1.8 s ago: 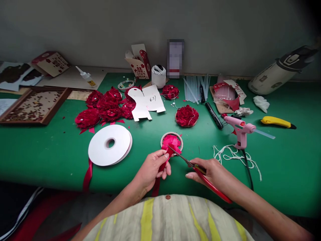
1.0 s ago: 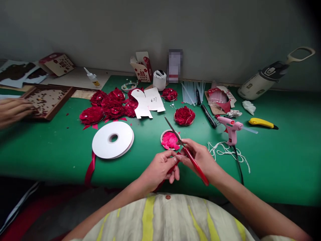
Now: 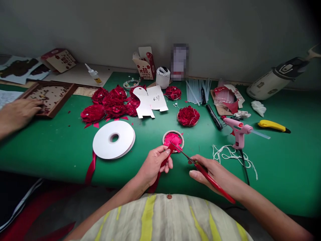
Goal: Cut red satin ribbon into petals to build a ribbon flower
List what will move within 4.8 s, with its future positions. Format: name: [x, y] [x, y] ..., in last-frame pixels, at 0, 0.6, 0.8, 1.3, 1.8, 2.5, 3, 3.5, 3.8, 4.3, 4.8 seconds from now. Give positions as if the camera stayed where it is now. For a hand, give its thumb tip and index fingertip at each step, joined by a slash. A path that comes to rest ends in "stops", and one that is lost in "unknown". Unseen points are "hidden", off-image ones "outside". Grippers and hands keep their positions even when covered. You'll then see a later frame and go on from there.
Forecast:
red and yellow handled scissors: [201, 169] [197, 167] [197, 167] [199, 166] [204, 169] [196, 154] [201, 172] [199, 168] [198, 167] [203, 160] [190, 150]
long red satin ribbon: [162, 165] [162, 165] [162, 164] [157, 164] [157, 172] [160, 172] [160, 165] [162, 163] [162, 162] [159, 162] [166, 176]
left hand: [171, 149]/[173, 154] [171, 149]/[174, 154] [171, 149]/[173, 154] [165, 152]/[167, 154] [168, 155]/[168, 157] [170, 155]/[172, 161] [171, 149]/[172, 154] [173, 149]/[175, 153] [173, 148]/[174, 152] [168, 149]/[169, 152] [179, 160]/[179, 162]
right hand: [190, 172]/[191, 168] [187, 170]/[189, 168] [187, 171]/[189, 169] [189, 170]/[191, 169] [193, 164]/[192, 173] [185, 157]/[184, 150] [191, 177]/[192, 171] [189, 173]/[189, 167] [189, 171]/[190, 168] [192, 160]/[192, 157] [180, 154]/[179, 142]

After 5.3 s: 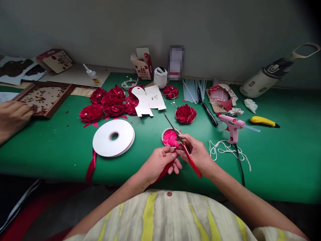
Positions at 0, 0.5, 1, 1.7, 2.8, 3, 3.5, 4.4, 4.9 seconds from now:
red and yellow handled scissors: [186, 149] [198, 151] [197, 164] [197, 161] [187, 145] [196, 150] [198, 163] [195, 160] [199, 153]
long red satin ribbon: [167, 168] [159, 158] [161, 156] [162, 154] [163, 169] [160, 163] [160, 160] [160, 155] [165, 163]
left hand: [179, 152]/[179, 156] [169, 143]/[169, 148] [171, 142]/[172, 147] [171, 141]/[173, 146] [173, 155]/[176, 159] [168, 150]/[171, 154] [170, 144]/[173, 149] [171, 142]/[172, 147] [175, 151]/[178, 156]
right hand: [178, 152]/[177, 140] [186, 152]/[187, 146] [186, 165]/[188, 162] [186, 164]/[188, 161] [177, 147]/[176, 136] [183, 149]/[183, 142] [187, 165]/[187, 162] [185, 161]/[188, 161] [189, 155]/[187, 147]

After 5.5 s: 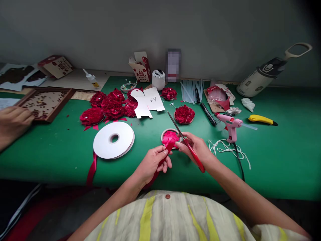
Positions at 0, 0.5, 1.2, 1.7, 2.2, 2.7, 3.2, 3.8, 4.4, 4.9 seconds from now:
red and yellow handled scissors: [188, 145] [197, 164] [195, 160] [198, 151] [188, 143] [200, 161] [195, 159] [195, 155] [201, 149] [203, 157]
long red satin ribbon: [160, 163] [162, 160] [161, 157] [161, 162] [165, 165] [162, 153] [163, 155] [161, 152] [158, 156] [156, 157]
left hand: [169, 150]/[172, 155] [171, 145]/[173, 149] [170, 144]/[172, 148] [170, 150]/[174, 150] [176, 152]/[177, 155] [171, 138]/[173, 142] [172, 141]/[175, 145] [170, 141]/[170, 145] [163, 147]/[169, 148] [164, 143]/[166, 143]
right hand: [179, 146]/[179, 139] [186, 165]/[188, 163] [185, 161]/[188, 161] [186, 151]/[187, 146] [180, 145]/[179, 136] [191, 163]/[191, 159] [185, 160]/[188, 160] [185, 155]/[189, 158] [192, 147]/[194, 146] [202, 158]/[205, 150]

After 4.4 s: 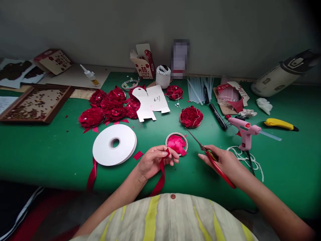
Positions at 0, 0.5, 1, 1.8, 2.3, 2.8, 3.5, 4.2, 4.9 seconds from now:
red and yellow handled scissors: [211, 158] [212, 166] [212, 173] stops
long red satin ribbon: [162, 167] [161, 169] [137, 185] [124, 189] [131, 186] [127, 185] [125, 187] [125, 183] [160, 165]
left hand: [169, 157]/[175, 159] [169, 153]/[172, 153] [146, 172]/[152, 170] [131, 173]/[138, 170] [140, 169]/[144, 165] [145, 163]/[146, 159] [139, 167]/[141, 162] [134, 165]/[139, 157] [182, 143]/[179, 143]
right hand: [201, 156]/[203, 153] [211, 168]/[214, 158] [180, 154]/[181, 153] [144, 166]/[143, 166] [164, 179]/[162, 178] [158, 219]/[152, 215] [150, 220]/[151, 219] [179, 135]/[179, 135] [180, 139]/[179, 139]

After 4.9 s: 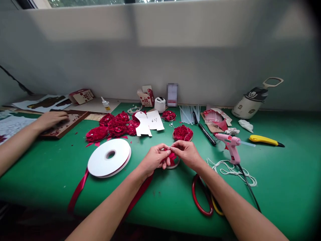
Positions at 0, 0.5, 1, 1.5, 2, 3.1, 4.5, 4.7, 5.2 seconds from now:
red and yellow handled scissors: [205, 189] [205, 189] [205, 189] [205, 182] [225, 199] [187, 178] [195, 168] [186, 154] [179, 148]
long red satin ribbon: [151, 174] [146, 174] [144, 175] [143, 172] [148, 169] [152, 172] [149, 168] [154, 172] [149, 174]
left hand: [172, 150]/[171, 152] [167, 155]/[166, 161] [164, 154]/[162, 160] [163, 152]/[162, 154] [164, 146]/[162, 149] [165, 152]/[167, 156] [158, 153]/[159, 154] [167, 155]/[170, 156] [165, 157]/[165, 162]
right hand: [171, 147]/[170, 149] [173, 149]/[171, 149] [199, 158]/[201, 163] [210, 190]/[204, 167] [217, 202]/[205, 180] [179, 175]/[180, 178] [189, 173]/[185, 166] [177, 159]/[177, 151] [171, 152]/[172, 140]

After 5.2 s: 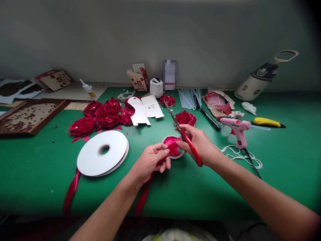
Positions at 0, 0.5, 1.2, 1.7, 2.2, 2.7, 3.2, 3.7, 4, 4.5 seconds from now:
red and yellow handled scissors: [187, 139] [215, 178] [203, 176] [211, 161] [190, 143] [220, 172] [205, 173] [203, 170] [211, 164] [192, 142]
long red satin ribbon: [153, 170] [155, 166] [157, 166] [156, 165] [160, 173] [154, 167] [157, 168] [157, 166] [155, 162] [161, 176]
left hand: [171, 149]/[170, 154] [170, 146]/[170, 150] [171, 146]/[172, 151] [167, 146]/[170, 146] [176, 154]/[179, 155] [169, 146]/[168, 152] [172, 149]/[173, 155] [171, 148]/[170, 154] [166, 144]/[165, 148] [178, 156]/[180, 160]
right hand: [177, 143]/[176, 129] [202, 180]/[201, 175] [189, 172]/[190, 170] [196, 161]/[193, 155] [181, 147]/[179, 133] [206, 168]/[204, 167] [192, 174]/[192, 170] [189, 170]/[192, 169] [195, 164]/[195, 159] [181, 148]/[179, 134]

